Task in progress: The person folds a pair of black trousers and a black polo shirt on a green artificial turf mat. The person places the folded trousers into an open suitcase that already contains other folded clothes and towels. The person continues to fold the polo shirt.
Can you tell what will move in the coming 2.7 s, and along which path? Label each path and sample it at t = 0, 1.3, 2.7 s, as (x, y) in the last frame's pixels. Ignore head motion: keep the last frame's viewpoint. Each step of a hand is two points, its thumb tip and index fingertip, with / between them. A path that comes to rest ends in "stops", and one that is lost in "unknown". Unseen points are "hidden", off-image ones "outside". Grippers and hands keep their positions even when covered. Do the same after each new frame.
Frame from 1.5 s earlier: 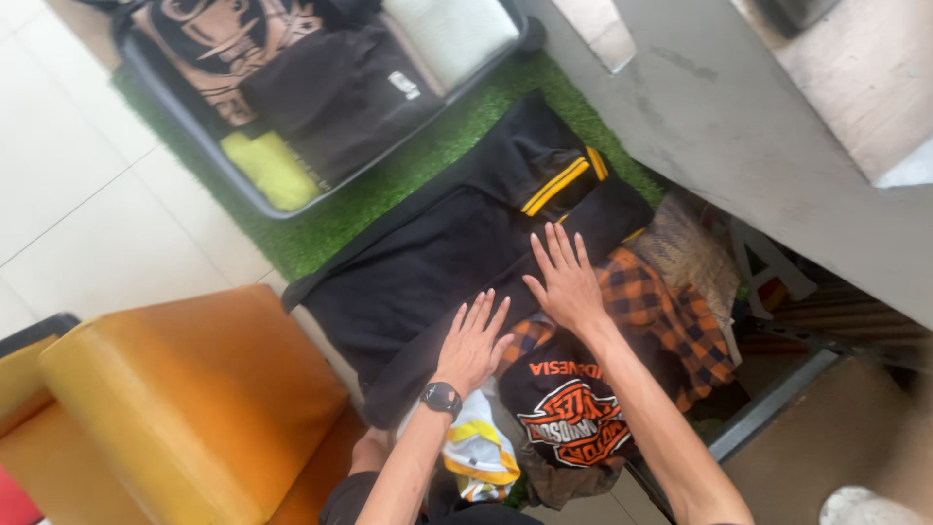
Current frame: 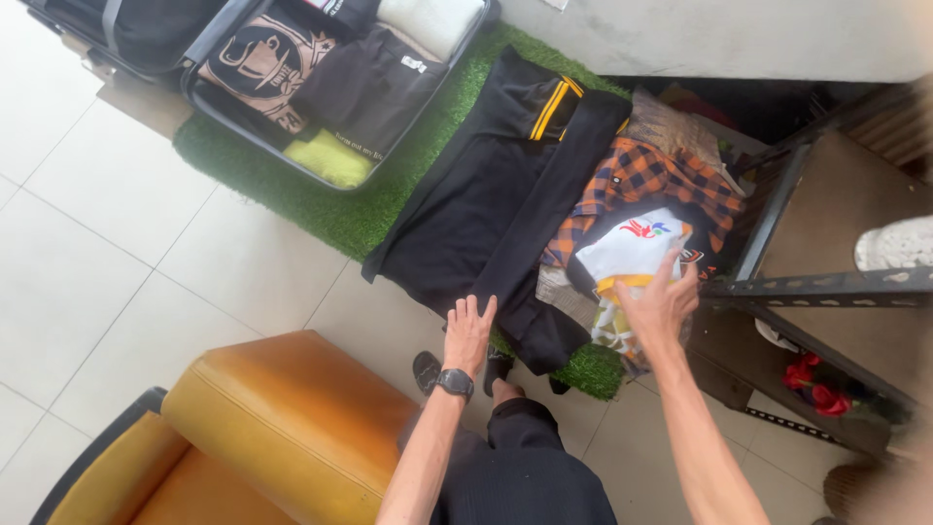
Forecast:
left hand: (473, 328)/(490, 294) (409, 293)/(402, 282) (356, 260)/(365, 245)
right hand: (618, 283)/(669, 244) (486, 346)/(504, 356) (380, 237)/(389, 244)

